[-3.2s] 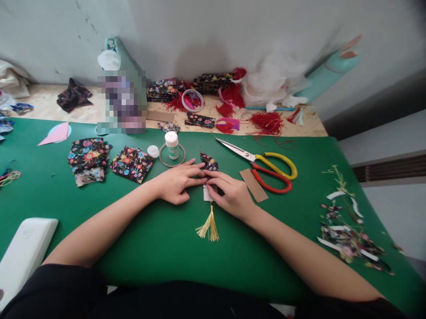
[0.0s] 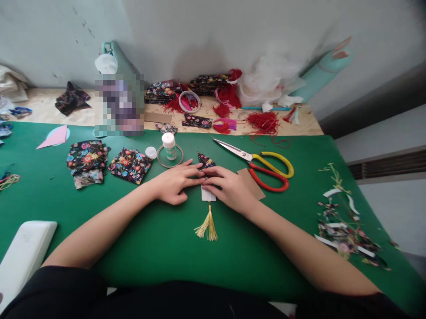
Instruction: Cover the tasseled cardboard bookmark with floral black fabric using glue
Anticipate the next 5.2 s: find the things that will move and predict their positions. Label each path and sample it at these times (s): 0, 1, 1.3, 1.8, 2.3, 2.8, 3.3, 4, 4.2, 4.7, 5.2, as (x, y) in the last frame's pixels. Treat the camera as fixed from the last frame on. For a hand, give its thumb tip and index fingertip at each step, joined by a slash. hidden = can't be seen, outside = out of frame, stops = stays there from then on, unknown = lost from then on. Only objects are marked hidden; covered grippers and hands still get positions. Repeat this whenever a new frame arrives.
right hand: (205, 185)/(202, 185) (205, 185)/(200, 183) (207, 183)/(200, 182) (205, 185)/(203, 185) (210, 183)/(208, 185) (223, 173)/(222, 175) (249, 164)/(248, 163) (322, 195)/(336, 207) (321, 187)/(328, 194) (212, 193)/(209, 195) (205, 189)/(202, 190)

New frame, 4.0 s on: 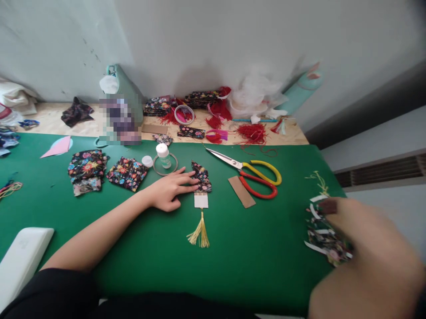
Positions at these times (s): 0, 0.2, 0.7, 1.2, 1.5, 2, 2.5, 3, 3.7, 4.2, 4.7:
right hand: (310, 202)/(323, 213) (307, 194)/(313, 201) (203, 199)/(201, 201) (198, 196)/(195, 197) (198, 196)/(196, 197) (198, 196)/(196, 198) (198, 196)/(195, 197) (199, 197)/(196, 200) (198, 194)/(197, 197) (200, 196)/(199, 199) (207, 192)/(205, 196)

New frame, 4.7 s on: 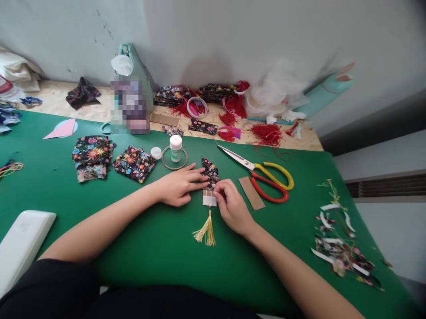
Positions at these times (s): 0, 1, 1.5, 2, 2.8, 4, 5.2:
left hand: (186, 194)/(210, 187) (187, 195)/(208, 187) (188, 195)/(209, 187) (188, 194)/(209, 188) (188, 194)/(210, 187) (188, 194)/(210, 187) (196, 195)/(209, 187)
right hand: (218, 191)/(216, 194) (313, 191)/(328, 204) (209, 201)/(207, 202) (207, 199)/(203, 197) (207, 197)/(203, 199) (209, 197)/(205, 200) (217, 192)/(215, 195)

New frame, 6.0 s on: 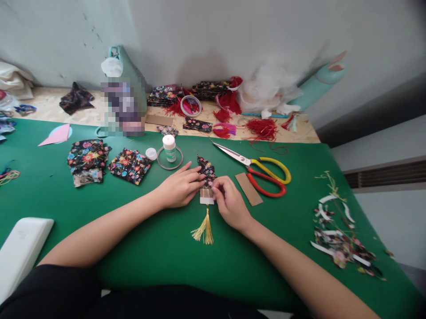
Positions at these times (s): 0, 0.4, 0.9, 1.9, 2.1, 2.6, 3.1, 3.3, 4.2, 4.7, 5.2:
white tape backing strip: (210, 185) (210, 184) (236, 170) stops
left hand: (200, 190)/(206, 184) (197, 190)/(206, 184) (195, 188)/(206, 185) (191, 188)/(206, 186) stops
right hand: (215, 186)/(214, 191) (213, 187)/(212, 187) (237, 170)/(234, 170) (205, 201)/(202, 203) (204, 199)/(201, 200) (204, 198)/(200, 201) (204, 199)/(201, 202) (205, 199)/(201, 201) (205, 196)/(202, 201) (206, 196)/(204, 202) (218, 191)/(216, 195)

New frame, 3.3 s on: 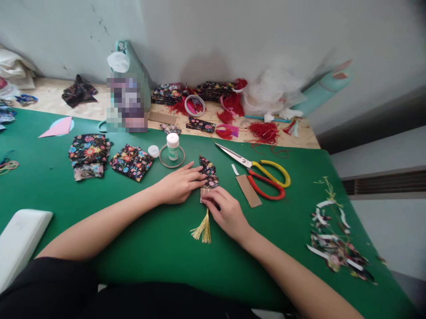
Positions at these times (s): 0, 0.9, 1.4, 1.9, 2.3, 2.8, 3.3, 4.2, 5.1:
white tape backing strip: hidden hidden hidden (215, 190) (216, 189) (212, 205) (211, 207) hidden hidden
right hand: (205, 198)/(202, 200) (206, 195)/(203, 200) (207, 195)/(205, 202) (220, 191)/(217, 195) (218, 190)/(216, 187) (216, 199)/(214, 199) (215, 207)/(213, 209) (208, 194)/(207, 199) (204, 192)/(203, 196)

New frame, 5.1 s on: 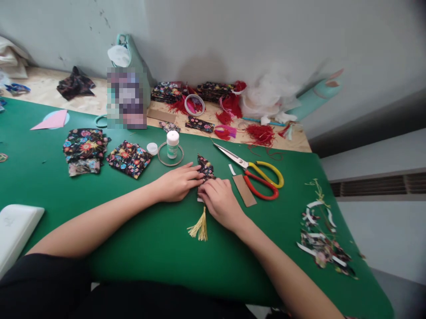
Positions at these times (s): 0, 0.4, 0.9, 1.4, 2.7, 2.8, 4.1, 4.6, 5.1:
right hand: (201, 191)/(200, 195) (201, 193)/(201, 196) (202, 193)/(201, 196) (202, 190)/(201, 194) (203, 187)/(202, 191) (201, 188)/(201, 192) (236, 166)/(236, 167) (207, 194)/(204, 196) (202, 198)/(200, 200)

